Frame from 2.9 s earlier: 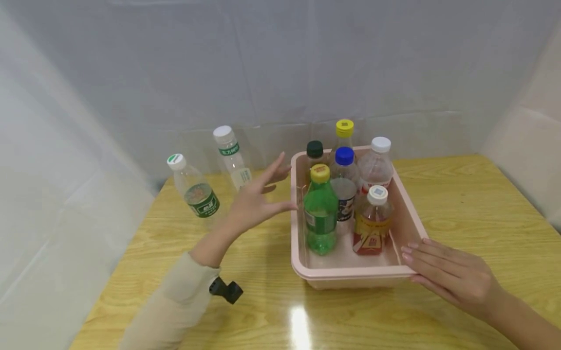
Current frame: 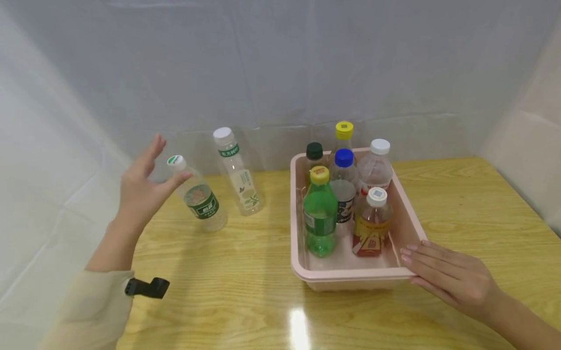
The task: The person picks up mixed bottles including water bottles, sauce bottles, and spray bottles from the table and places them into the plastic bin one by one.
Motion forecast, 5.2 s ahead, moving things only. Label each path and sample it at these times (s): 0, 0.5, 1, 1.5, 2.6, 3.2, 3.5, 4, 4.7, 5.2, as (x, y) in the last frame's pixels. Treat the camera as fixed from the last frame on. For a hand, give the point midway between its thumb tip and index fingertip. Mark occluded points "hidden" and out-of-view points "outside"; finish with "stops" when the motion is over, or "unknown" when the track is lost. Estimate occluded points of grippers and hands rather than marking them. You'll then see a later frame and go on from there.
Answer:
clear water bottle with dark green label: (198, 195) (198, 195) (198, 195) (198, 195) (201, 196) (206, 201) (209, 201) (216, 202) (233, 207) (242, 212)
left hand: (174, 155) (173, 157) (178, 168) (184, 173) (185, 171) (191, 176) (194, 175) (202, 175) (220, 180) (229, 186)

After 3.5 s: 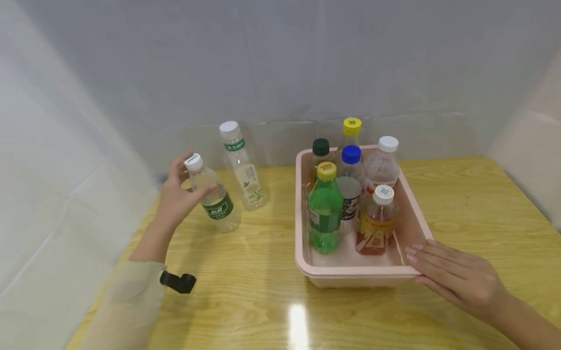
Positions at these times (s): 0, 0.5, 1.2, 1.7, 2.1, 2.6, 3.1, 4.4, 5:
clear water bottle with dark green label: (215, 195) (222, 196) (239, 202) (248, 207) (248, 207) (250, 207) (245, 201) (235, 198) (278, 208)
left hand: (199, 169) (207, 169) (225, 175) (234, 181) (235, 183) (236, 181) (228, 178) (191, 193) unknown

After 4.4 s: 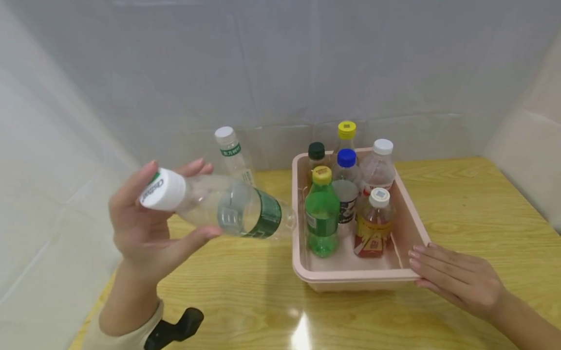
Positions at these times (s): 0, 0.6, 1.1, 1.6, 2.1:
clear water bottle with dark green label: (228, 206) (268, 215) (308, 223) (346, 225) (362, 232)

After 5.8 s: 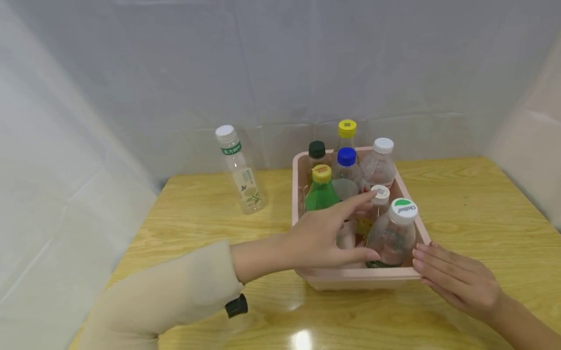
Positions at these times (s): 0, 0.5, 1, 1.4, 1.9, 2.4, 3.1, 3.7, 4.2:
left hand: (365, 223) (358, 229) (340, 224) (323, 220) (295, 205) (275, 187) (248, 155) (235, 130) (228, 123)

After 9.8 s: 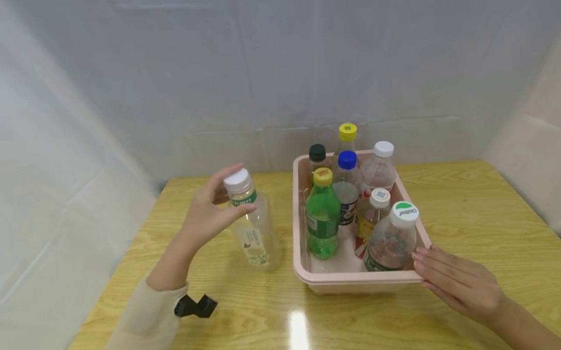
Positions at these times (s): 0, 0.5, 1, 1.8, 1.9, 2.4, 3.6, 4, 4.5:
tall clear bottle with green neck band: (251, 220) (249, 221) (243, 220) (227, 207) (223, 205) (221, 196) (274, 207) (293, 213) (308, 222)
left hand: (242, 188) (238, 191) (229, 185) (196, 176) (189, 175) (156, 165) (219, 179) (254, 185) (288, 196)

